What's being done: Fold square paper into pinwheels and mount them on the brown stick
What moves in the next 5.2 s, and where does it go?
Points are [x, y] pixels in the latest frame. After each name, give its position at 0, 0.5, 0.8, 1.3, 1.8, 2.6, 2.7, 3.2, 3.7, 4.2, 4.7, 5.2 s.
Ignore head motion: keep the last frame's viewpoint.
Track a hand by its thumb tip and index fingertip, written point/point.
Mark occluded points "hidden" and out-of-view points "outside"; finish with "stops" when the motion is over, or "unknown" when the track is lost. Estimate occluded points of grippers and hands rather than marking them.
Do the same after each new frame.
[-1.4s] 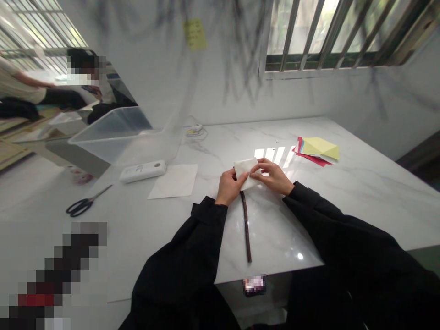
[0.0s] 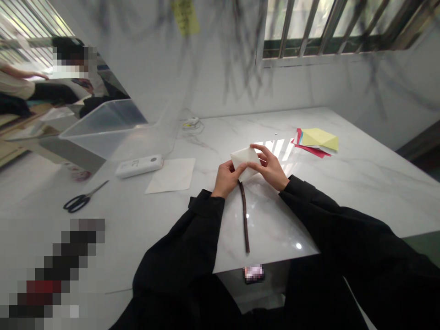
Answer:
folded white paper pinwheel: [245, 162] [247, 163] [247, 162] [247, 161] [247, 162] [254, 160] [260, 154] [261, 155] [261, 154] [261, 162] stops
brown stick: [245, 210] [245, 210] [245, 210] [245, 210] [245, 210] [245, 210] [245, 210] [241, 205] [225, 200] stops
left hand: [249, 163]/[246, 162] [250, 163]/[247, 164] [250, 163]/[247, 163] [250, 164]/[247, 162] [251, 164]/[246, 162] [245, 159]/[245, 163] [242, 158]/[242, 162] [239, 173]/[234, 159] [243, 165]/[241, 163] [246, 171]/[245, 167] stops
right hand: [247, 163]/[250, 147] [248, 164]/[249, 152] [247, 163]/[249, 155] [247, 163]/[250, 157] [247, 163]/[250, 159] [254, 161]/[252, 158] [260, 156]/[258, 154] [263, 157]/[260, 155] [262, 156]/[259, 155] [258, 161]/[257, 161] stops

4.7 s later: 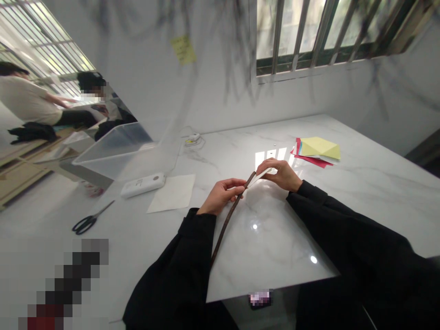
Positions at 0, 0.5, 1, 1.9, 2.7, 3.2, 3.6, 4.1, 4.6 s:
folded white paper pinwheel: [259, 177] [260, 176] [255, 177] [253, 156] [257, 160] stops
brown stick: [228, 218] [228, 219] [227, 224] [231, 203] [229, 205] stops
right hand: [256, 176]/[256, 175] [256, 176]/[256, 175] [257, 179]/[253, 170] [268, 156]/[270, 151] [271, 166]/[267, 154] [275, 167]/[268, 156] [276, 169]/[270, 169] [276, 167]/[269, 165] [274, 169]/[267, 162]

